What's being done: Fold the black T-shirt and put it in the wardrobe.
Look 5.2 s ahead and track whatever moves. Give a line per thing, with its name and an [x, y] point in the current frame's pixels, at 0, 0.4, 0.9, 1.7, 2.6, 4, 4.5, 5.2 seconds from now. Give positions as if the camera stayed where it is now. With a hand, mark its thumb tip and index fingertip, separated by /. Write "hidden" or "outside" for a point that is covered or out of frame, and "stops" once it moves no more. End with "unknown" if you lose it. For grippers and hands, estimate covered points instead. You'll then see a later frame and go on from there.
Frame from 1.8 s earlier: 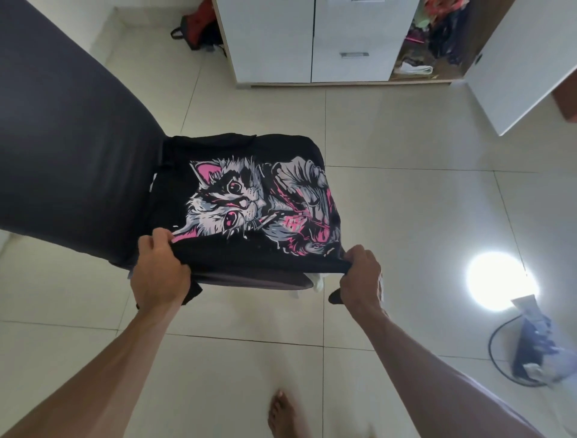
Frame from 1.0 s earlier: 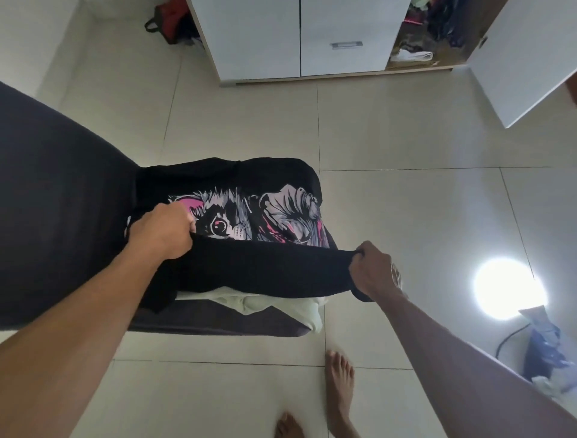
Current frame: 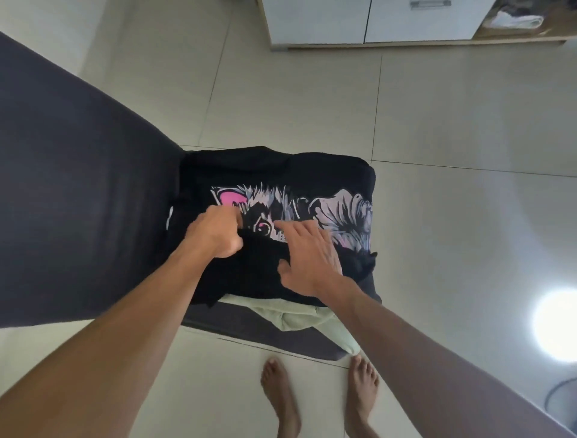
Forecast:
black T-shirt with cat print: [266, 226] [252, 240] [248, 242] [259, 225] [259, 229] [265, 243] [266, 245] [259, 239]
left hand: [229, 241]/[240, 228] [217, 251]/[205, 225] [200, 303]/[190, 248] [158, 269]/[144, 246] [183, 262]/[157, 282] [210, 292]/[198, 287] [195, 284]/[183, 283] [202, 306]/[188, 274]
right hand: [281, 262]/[277, 220] [244, 228]/[248, 228] [216, 217]/[224, 219] [301, 269]/[312, 248] [350, 307]/[338, 296] [248, 209]/[251, 203] [242, 230]/[217, 186] [257, 285]/[249, 279]

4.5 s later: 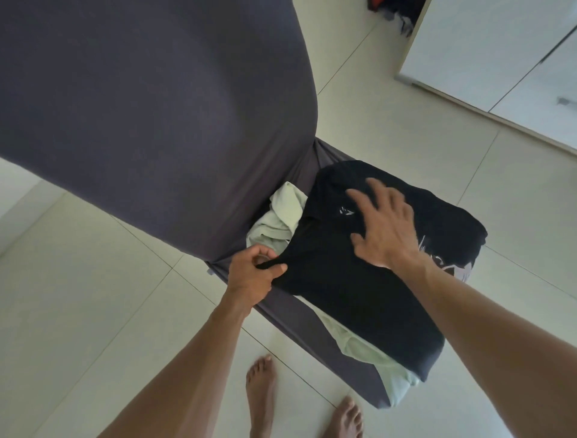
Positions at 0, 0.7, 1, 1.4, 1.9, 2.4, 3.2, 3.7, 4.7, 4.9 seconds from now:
black T-shirt with cat print: [377, 266] [382, 259] [379, 262] [375, 263] [374, 266] [372, 263] [375, 259] [359, 261] [368, 265] [367, 263]
left hand: [286, 268]/[276, 260] [286, 292]/[289, 256] [272, 284]/[262, 273] [273, 304]/[272, 296] [267, 302]/[258, 301] [272, 295]/[256, 287] [280, 261]/[270, 271] [277, 267]/[259, 283] [263, 286]/[257, 287] [280, 287]/[269, 280]
right hand: [354, 239]/[353, 188] [359, 302]/[359, 293] [349, 299]/[328, 276] [336, 328]/[343, 318] [359, 345]/[366, 320] [346, 222]/[357, 213] [317, 267]/[316, 256] [307, 192]/[310, 188] [353, 288]/[386, 261] [366, 326]/[394, 284]

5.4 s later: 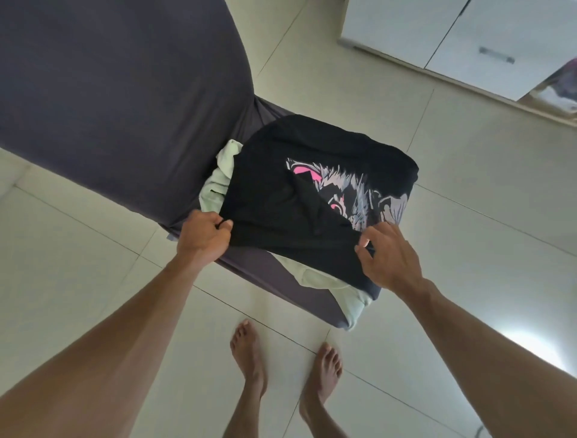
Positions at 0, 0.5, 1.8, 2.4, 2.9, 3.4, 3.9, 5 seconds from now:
black T-shirt with cat print: [320, 197] [322, 195] [316, 199] [319, 200] [328, 199] [322, 199] [332, 201] [316, 200]
left hand: [228, 220]/[223, 235] [229, 221]/[227, 232] [227, 221]/[222, 228] [322, 224]/[320, 205] [359, 259]/[373, 245] [366, 230]/[358, 218] [304, 199]/[292, 190] [229, 220]/[218, 237]
right hand: [357, 243]/[362, 239] [371, 246]/[375, 249] [337, 254]/[358, 242] [361, 255]/[368, 250] [367, 276]/[367, 274] [409, 263]/[409, 260] [332, 252]/[338, 243] [304, 282]/[297, 270]

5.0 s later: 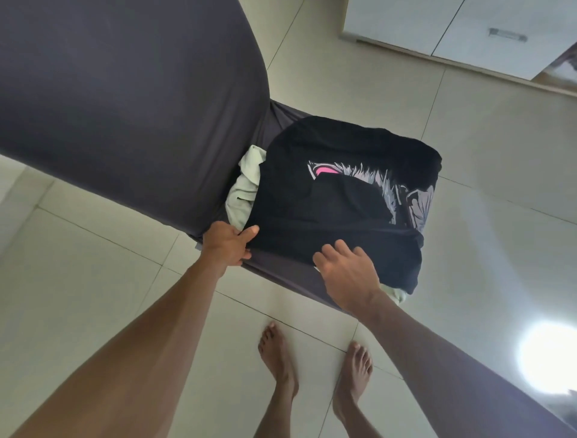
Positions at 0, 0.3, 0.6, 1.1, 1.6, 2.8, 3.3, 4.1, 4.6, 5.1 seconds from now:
black T-shirt with cat print: [343, 200] [340, 200] [340, 198] [340, 202] [348, 198] [347, 199] [348, 199] [353, 203] [355, 202] [361, 205]
left hand: [258, 227]/[248, 245] [256, 248]/[244, 242] [266, 237]/[254, 226] [294, 242]/[264, 226] [302, 204]/[302, 180] [300, 215]/[286, 217] [295, 201]/[277, 184] [370, 227]/[354, 203] [401, 230]/[382, 200] [391, 183]/[387, 154]
right hand: [337, 284]/[329, 272] [317, 272]/[317, 262] [318, 210]/[324, 208] [329, 158]/[338, 157] [316, 213]/[307, 188] [363, 229]/[373, 221] [360, 234]/[372, 233] [432, 245]/[433, 246] [425, 243]/[426, 230] [429, 193]/[425, 182]

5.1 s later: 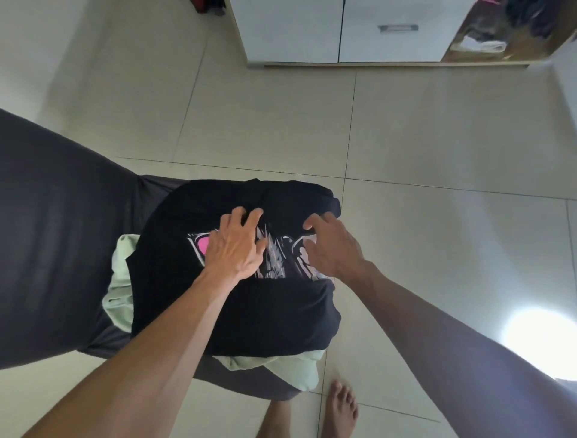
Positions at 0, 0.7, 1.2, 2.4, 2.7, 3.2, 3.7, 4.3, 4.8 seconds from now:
black T-shirt with cat print: [239, 269] [222, 252] [220, 261] [232, 291] [228, 297] [213, 296] [225, 293] [219, 299] [212, 301]
left hand: [267, 236]/[257, 207] [209, 112]/[216, 120] [240, 183]/[232, 179] [210, 296]/[210, 275] [193, 306]/[193, 286] [135, 264]/[135, 254] [152, 244]/[153, 234] [133, 245]/[138, 242] [168, 256]/[166, 262]
right hand: [309, 236]/[306, 224] [274, 183]/[278, 165] [273, 186]/[284, 181] [349, 310]/[347, 286] [271, 300]/[261, 267] [200, 317]/[200, 303] [154, 288]/[172, 267] [166, 335]/[147, 318] [235, 298]/[236, 280]

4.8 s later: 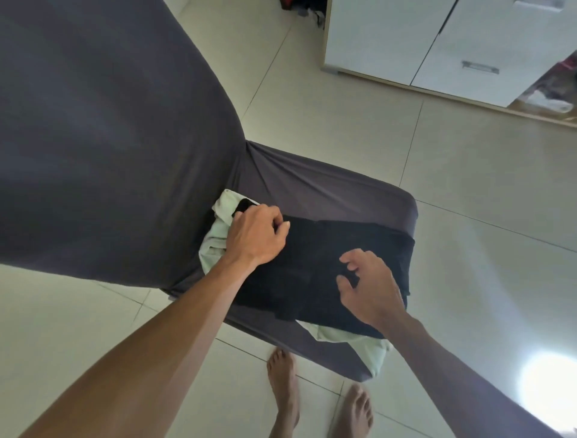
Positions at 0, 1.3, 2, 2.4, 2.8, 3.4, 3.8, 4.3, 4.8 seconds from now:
left hand: [285, 221]/[279, 226] [268, 286]/[260, 267] [264, 246]/[258, 265] [272, 247]/[265, 248] [270, 253]/[257, 259] [253, 197]/[249, 195] [243, 195]/[244, 186] [270, 190]/[260, 178] [350, 233]/[337, 224]
right hand: [340, 275]/[342, 259] [299, 269]/[299, 244] [315, 269]/[316, 255] [319, 244]/[317, 233] [322, 243]/[329, 245] [337, 215]/[338, 218] [340, 208]/[346, 212] [361, 210]/[368, 209] [410, 287]/[404, 276]

